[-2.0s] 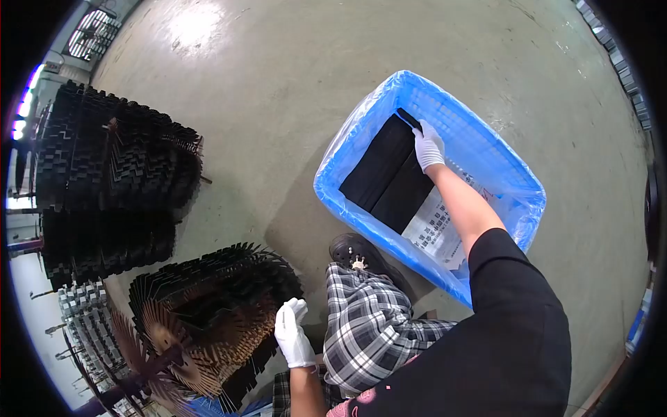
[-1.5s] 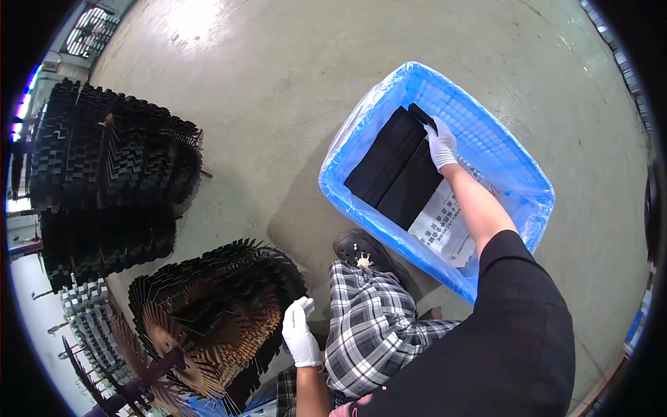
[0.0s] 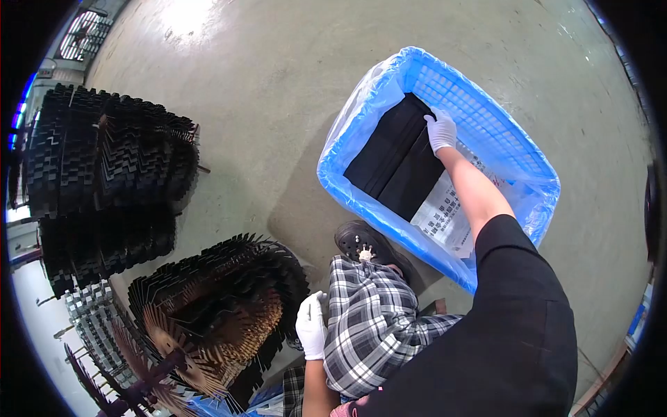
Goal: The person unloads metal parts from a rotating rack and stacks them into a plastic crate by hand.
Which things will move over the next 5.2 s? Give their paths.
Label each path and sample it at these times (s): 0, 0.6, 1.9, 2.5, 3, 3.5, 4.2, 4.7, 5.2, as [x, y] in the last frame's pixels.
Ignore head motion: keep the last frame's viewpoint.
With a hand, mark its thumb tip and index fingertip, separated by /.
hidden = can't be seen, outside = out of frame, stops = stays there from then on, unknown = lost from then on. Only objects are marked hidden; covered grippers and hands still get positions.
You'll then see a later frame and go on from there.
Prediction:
right hand: [429, 117]/[432, 108] [433, 121]/[436, 110] [432, 122]/[433, 115] [436, 125]/[432, 122] [409, 61]/[403, 41] [400, 44]/[402, 41] [391, 40]/[396, 40] [434, 111]/[433, 109] [432, 114]/[432, 120]

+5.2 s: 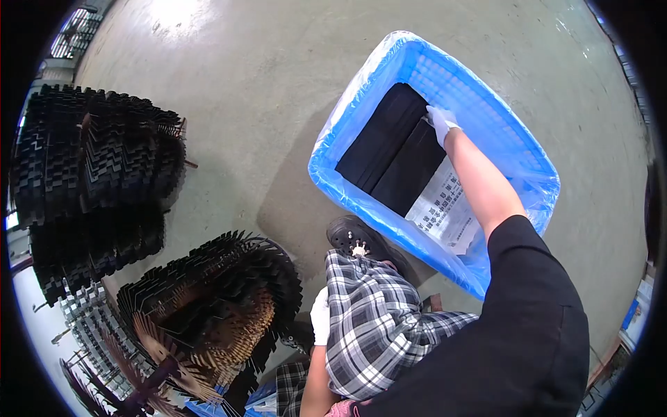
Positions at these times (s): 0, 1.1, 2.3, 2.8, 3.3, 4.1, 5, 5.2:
stack of black metal plates: [417, 99] [421, 100] [439, 124] [434, 132] stops
left hand: [337, 298]/[335, 286] [330, 302]/[330, 291] [348, 365]/[335, 343] unknown
right hand: [428, 105]/[428, 112] [433, 107]/[438, 108] [454, 133]/[454, 127] [445, 135]/[439, 126] [444, 125]/[437, 126] [427, 115]/[427, 114] [467, 128]/[455, 129] [464, 146]/[460, 138]

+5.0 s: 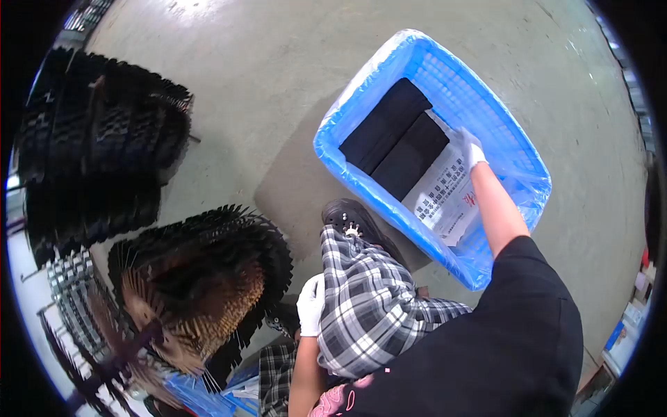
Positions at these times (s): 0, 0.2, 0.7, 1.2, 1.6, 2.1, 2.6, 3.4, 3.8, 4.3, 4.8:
left hand: [327, 290]/[326, 280] [301, 314]/[302, 307] [243, 413]/[245, 402] outside unknown
right hand: [466, 128]/[454, 128] [461, 142]/[458, 135] [203, 341]/[194, 320] outside outside unknown

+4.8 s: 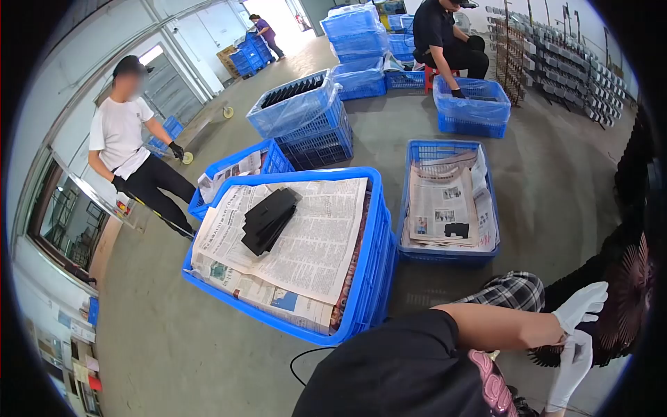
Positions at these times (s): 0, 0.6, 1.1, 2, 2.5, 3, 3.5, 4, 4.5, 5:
right hand: [564, 347]/[568, 341] [589, 350]/[597, 337] [545, 365]/[550, 356] [588, 385]/[588, 379] [594, 355]/[599, 345] [591, 353]/[597, 343] [596, 342]/[602, 332] [595, 341]/[598, 333] [595, 341]/[602, 324] [594, 340]/[601, 325]

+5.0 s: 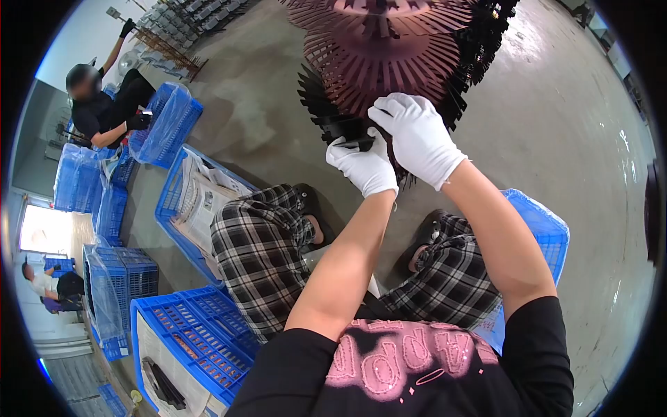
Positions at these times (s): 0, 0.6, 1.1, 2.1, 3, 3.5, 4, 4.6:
rotating rack with spoked discs: [381, 63] [388, 48] [386, 42] [382, 41] [378, 40] [383, 33] [387, 33] [393, 60]
stack of black metal plates: [354, 144] [347, 139] [353, 130] [343, 125] [342, 122] [343, 121] [338, 122] [317, 150]
left hand: [368, 130]/[344, 138] [362, 134]/[333, 134] [366, 131]/[339, 127] [357, 126]/[325, 121] [358, 126]/[324, 122] [357, 124]/[327, 118] [356, 125]/[323, 124] [339, 140]/[316, 136]
right hand: [393, 130]/[376, 114] [376, 129]/[357, 111] [384, 121]/[365, 107] [378, 118]/[357, 103] [373, 118]/[358, 107] [371, 115]/[356, 102] [375, 115]/[367, 106] [392, 127]/[372, 108]

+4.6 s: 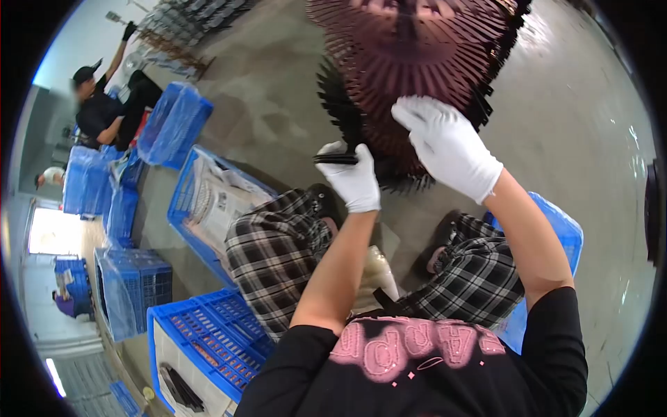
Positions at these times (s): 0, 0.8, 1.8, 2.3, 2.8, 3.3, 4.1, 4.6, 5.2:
rotating rack with spoked discs: [415, 63] [403, 62] [411, 53] [408, 81] [411, 78] [412, 68] [409, 77] stops
stack of black metal plates: [337, 158] [387, 170] [385, 165] [382, 169] [383, 168] [386, 166] [372, 172] [374, 165] [370, 171]
left hand: [359, 148]/[334, 144] [398, 168]/[379, 163] [400, 156]/[377, 163] [399, 160]/[376, 166] [401, 156]/[377, 162] [398, 158]/[376, 165] [384, 163]/[368, 166] [389, 156]/[365, 160] [380, 163]/[364, 166]
right hand: [419, 141]/[398, 120] [421, 175]/[403, 151] [419, 163]/[409, 150] [420, 163]/[407, 151] [410, 160]/[406, 152] [416, 156]/[407, 145] [410, 159]/[403, 151] [404, 157]/[393, 147] [403, 155]/[394, 142]

